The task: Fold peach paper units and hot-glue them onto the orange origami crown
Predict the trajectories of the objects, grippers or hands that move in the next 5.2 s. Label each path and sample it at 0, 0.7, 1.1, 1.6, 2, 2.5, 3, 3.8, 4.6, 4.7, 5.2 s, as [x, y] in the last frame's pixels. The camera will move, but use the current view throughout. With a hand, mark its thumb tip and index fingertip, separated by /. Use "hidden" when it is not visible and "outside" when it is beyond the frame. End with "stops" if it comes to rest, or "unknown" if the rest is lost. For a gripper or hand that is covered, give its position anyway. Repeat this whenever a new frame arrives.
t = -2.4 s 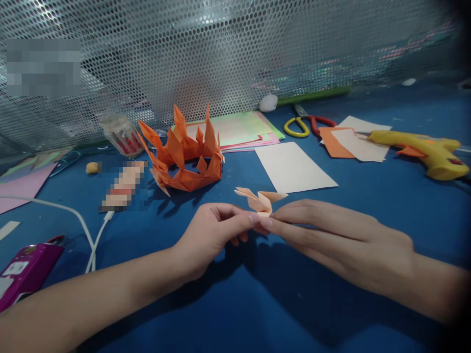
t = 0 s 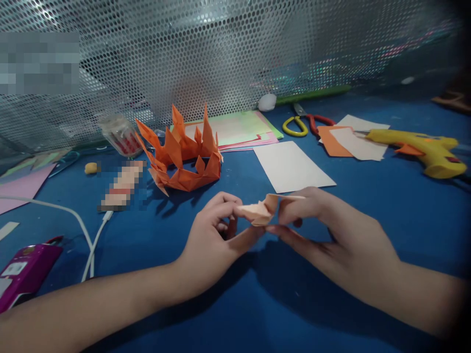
peach folded paper unit: [261, 212] [260, 202] [263, 208] [263, 209] [260, 214] [253, 212] [256, 215] [253, 213] [265, 228] [264, 220] [263, 217]
left hand: [269, 227]/[258, 228] [263, 229]/[266, 220] [272, 229]/[265, 220] [269, 231]/[270, 224] [266, 234]/[270, 241] [262, 225]/[256, 238] [267, 234]/[265, 245] [269, 235]/[265, 241] [261, 232]/[270, 231] [253, 229]/[263, 220] [266, 225]/[253, 185]
right hand: [277, 223]/[274, 231] [280, 221]/[254, 223] [282, 227]/[260, 235] [279, 224]/[266, 237] [281, 230]/[285, 246] [259, 227]/[263, 227] [269, 226]/[276, 240] [272, 218]/[275, 228] [288, 216]/[338, 230] [285, 209]/[340, 223] [278, 200]/[315, 198]

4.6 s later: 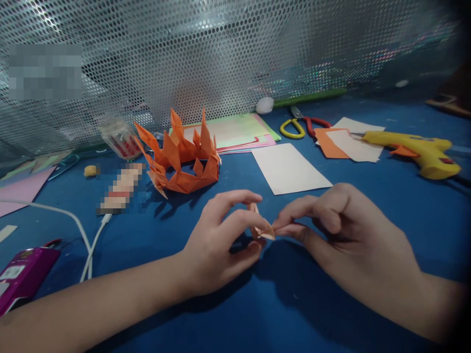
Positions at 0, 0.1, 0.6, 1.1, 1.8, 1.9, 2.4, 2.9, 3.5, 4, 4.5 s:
peach folded paper unit: [261, 229] [259, 222] [258, 219] [253, 213] [256, 211] [261, 217] [259, 219] [255, 224] [254, 220] [257, 218] [260, 217]
left hand: [257, 234]/[266, 233] [249, 231]/[258, 222] [262, 227]/[249, 187] [269, 214]/[238, 212] [269, 224]/[244, 212] [262, 224]/[236, 210] [256, 228]/[258, 232] [255, 233]/[260, 245] [259, 230]/[260, 241] [261, 228]/[261, 236] [254, 229]/[264, 235]
right hand: [283, 218]/[331, 231] [280, 211]/[333, 224] [272, 202]/[309, 200] [262, 249]/[261, 243] [269, 216]/[274, 228] [269, 216]/[274, 229] [262, 233]/[265, 233] [254, 224]/[262, 238] [257, 224]/[257, 227] [263, 218]/[264, 233] [262, 218]/[266, 235]

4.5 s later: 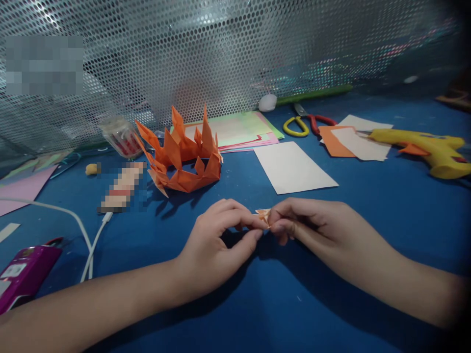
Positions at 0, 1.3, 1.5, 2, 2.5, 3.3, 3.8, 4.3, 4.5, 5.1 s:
peach folded paper unit: [263, 217] [261, 236] [261, 236] [260, 242] [258, 256] [257, 204] [255, 202] [252, 192] [250, 194] [252, 199]
yellow hot glue gun: [427, 148] [427, 148] [427, 148] [427, 148] [427, 148] [427, 148] [427, 137] [420, 111] [417, 98] [342, 144]
left hand: [258, 229]/[268, 235] [279, 250]/[265, 237] [283, 251]/[267, 246] [273, 246]/[267, 246] [278, 265]/[270, 263] [260, 218]/[256, 211] [270, 215]/[242, 218] [259, 204]/[244, 206] [259, 203]/[243, 211] [262, 205]/[245, 215]
right hand: [266, 218]/[269, 235] [279, 224]/[278, 238] [282, 221]/[276, 239] [288, 226]/[271, 248] [301, 240]/[297, 277] [272, 196]/[268, 194] [371, 144]/[470, 148] unknown

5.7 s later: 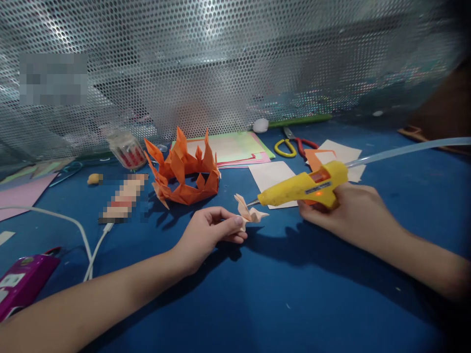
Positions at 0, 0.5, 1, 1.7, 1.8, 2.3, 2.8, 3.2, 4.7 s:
yellow hot glue gun: [309, 186] [311, 186] [312, 187] [313, 190] [313, 191] [315, 194] [327, 194] [318, 195] [317, 190]
right hand: [301, 199]/[326, 206] [305, 201]/[326, 207] [306, 204]/[332, 211] [306, 204]/[333, 213] [308, 204]/[334, 215] [305, 203]/[326, 209] [302, 205]/[322, 213] [308, 204]/[322, 216] [307, 199]/[331, 207]

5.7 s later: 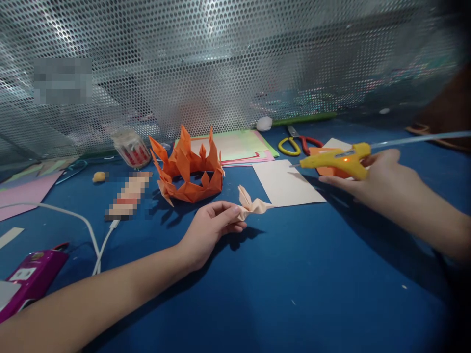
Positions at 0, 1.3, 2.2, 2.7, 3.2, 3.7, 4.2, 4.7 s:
peach folded paper unit: [250, 206] [267, 236] [275, 229] [278, 235] [313, 216] [313, 229] [285, 230] [283, 230]
orange origami crown: [188, 173] [188, 173] [188, 173] [192, 172] [215, 160] [223, 177] [230, 194] [236, 196]
yellow hot glue gun: [340, 161] [352, 178] stops
left hand: [252, 205]/[243, 214] [265, 229]/[247, 241] [183, 162]/[183, 133] [186, 190]/[177, 198] [213, 163]/[204, 171] unknown
right hand: [318, 170]/[356, 161] [265, 234]/[262, 231] [274, 208]/[272, 224] [277, 213]/[279, 229] [327, 211]/[337, 229] [327, 249]/[311, 261] [293, 252]/[280, 256] [286, 248]/[274, 255]

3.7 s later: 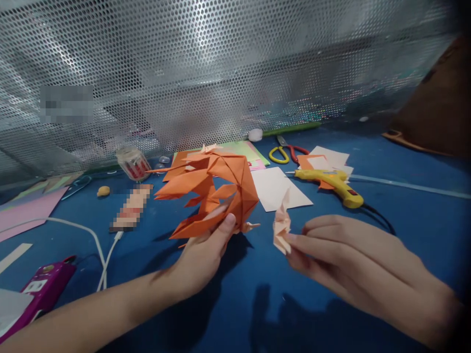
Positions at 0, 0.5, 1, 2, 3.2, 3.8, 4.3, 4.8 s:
peach folded paper unit: [282, 226] [266, 229] [264, 229] [264, 234] [270, 235] [255, 233] [252, 240] [256, 247]
orange origami crown: [217, 188] [223, 202] [228, 203] [232, 208] [234, 211] [230, 199] [240, 201] [242, 206]
right hand: [290, 240]/[281, 251] [272, 247]/[262, 251] [267, 244]/[257, 249] [269, 254]/[254, 248] [270, 259]/[251, 250] [254, 243]/[270, 230] [255, 240]/[259, 244] [257, 241]/[259, 245]

